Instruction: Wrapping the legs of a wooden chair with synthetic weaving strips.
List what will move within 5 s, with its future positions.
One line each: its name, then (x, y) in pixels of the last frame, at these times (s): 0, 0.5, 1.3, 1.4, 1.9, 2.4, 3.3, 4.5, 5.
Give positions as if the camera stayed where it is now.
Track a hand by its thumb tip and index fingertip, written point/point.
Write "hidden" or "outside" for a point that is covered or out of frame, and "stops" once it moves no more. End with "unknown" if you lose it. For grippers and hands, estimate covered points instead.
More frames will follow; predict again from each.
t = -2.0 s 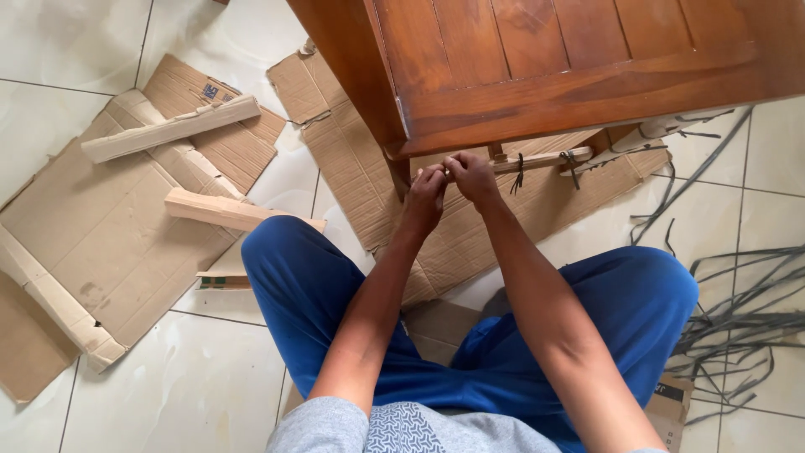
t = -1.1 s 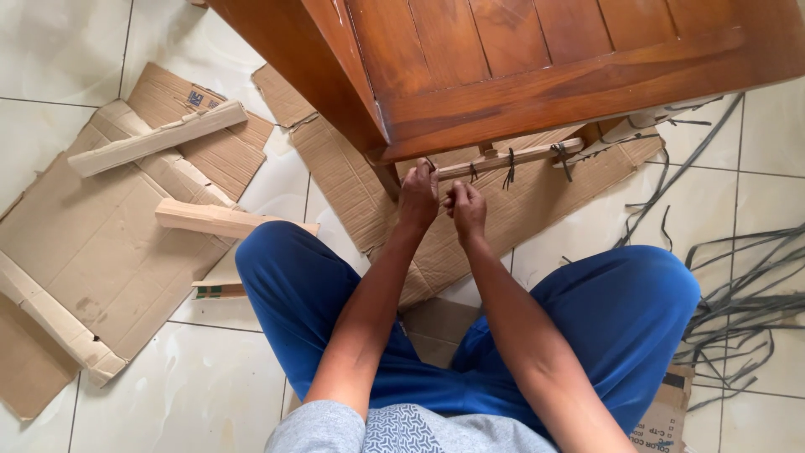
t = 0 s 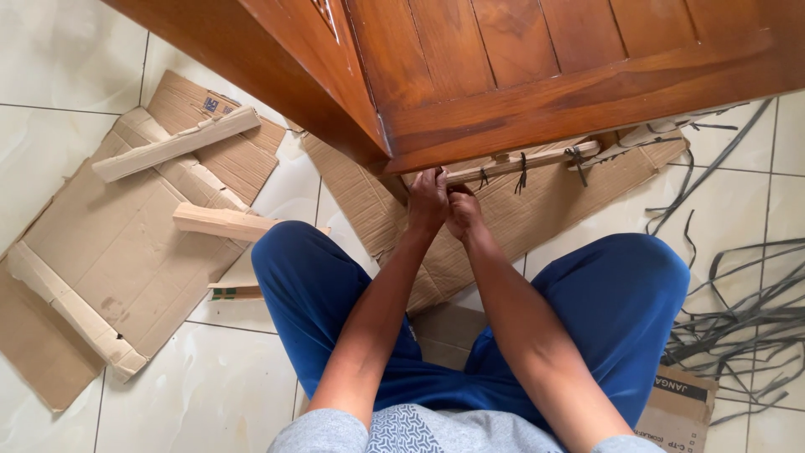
short black weaving strip: (440, 174) (443, 176) (444, 192) (447, 178) (447, 200) (444, 198) (451, 181) (439, 183) (443, 180)
left hand: (444, 174)/(442, 176) (442, 178)/(441, 177) (440, 186)/(443, 182) (440, 183)/(443, 180) (443, 185)/(446, 183) (444, 186)/(451, 182) (444, 188)/(450, 185) (433, 188)/(440, 172) (445, 182)/(439, 182)

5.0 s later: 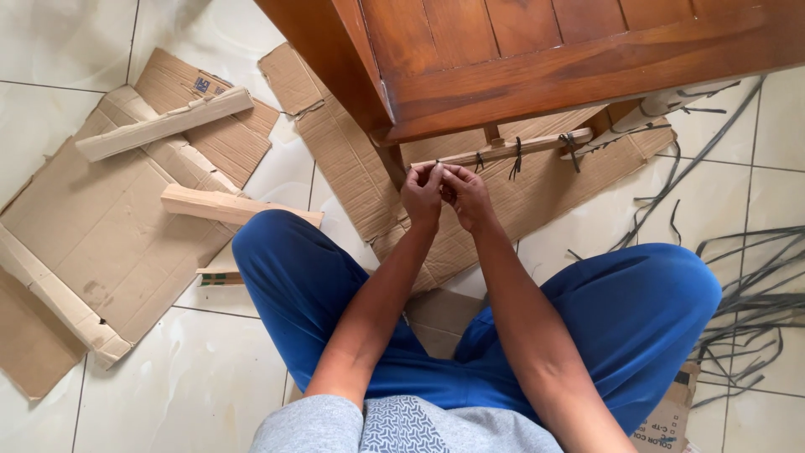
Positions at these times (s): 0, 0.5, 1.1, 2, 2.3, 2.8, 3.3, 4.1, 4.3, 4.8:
left hand: (440, 165)/(434, 165) (441, 165)/(437, 164) (430, 153)/(431, 152) (433, 153)/(432, 153) (436, 162)/(434, 163) stops

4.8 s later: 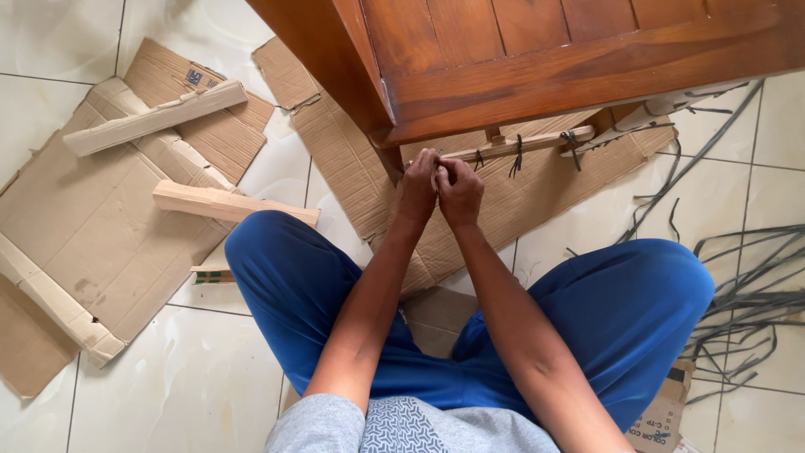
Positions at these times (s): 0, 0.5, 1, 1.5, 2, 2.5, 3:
right hand: (440, 168)/(439, 162) (439, 165)/(437, 159) (439, 167)/(437, 161) (439, 168)/(440, 164) (439, 173)/(440, 175) (439, 178)/(438, 178) (442, 182)/(442, 184)

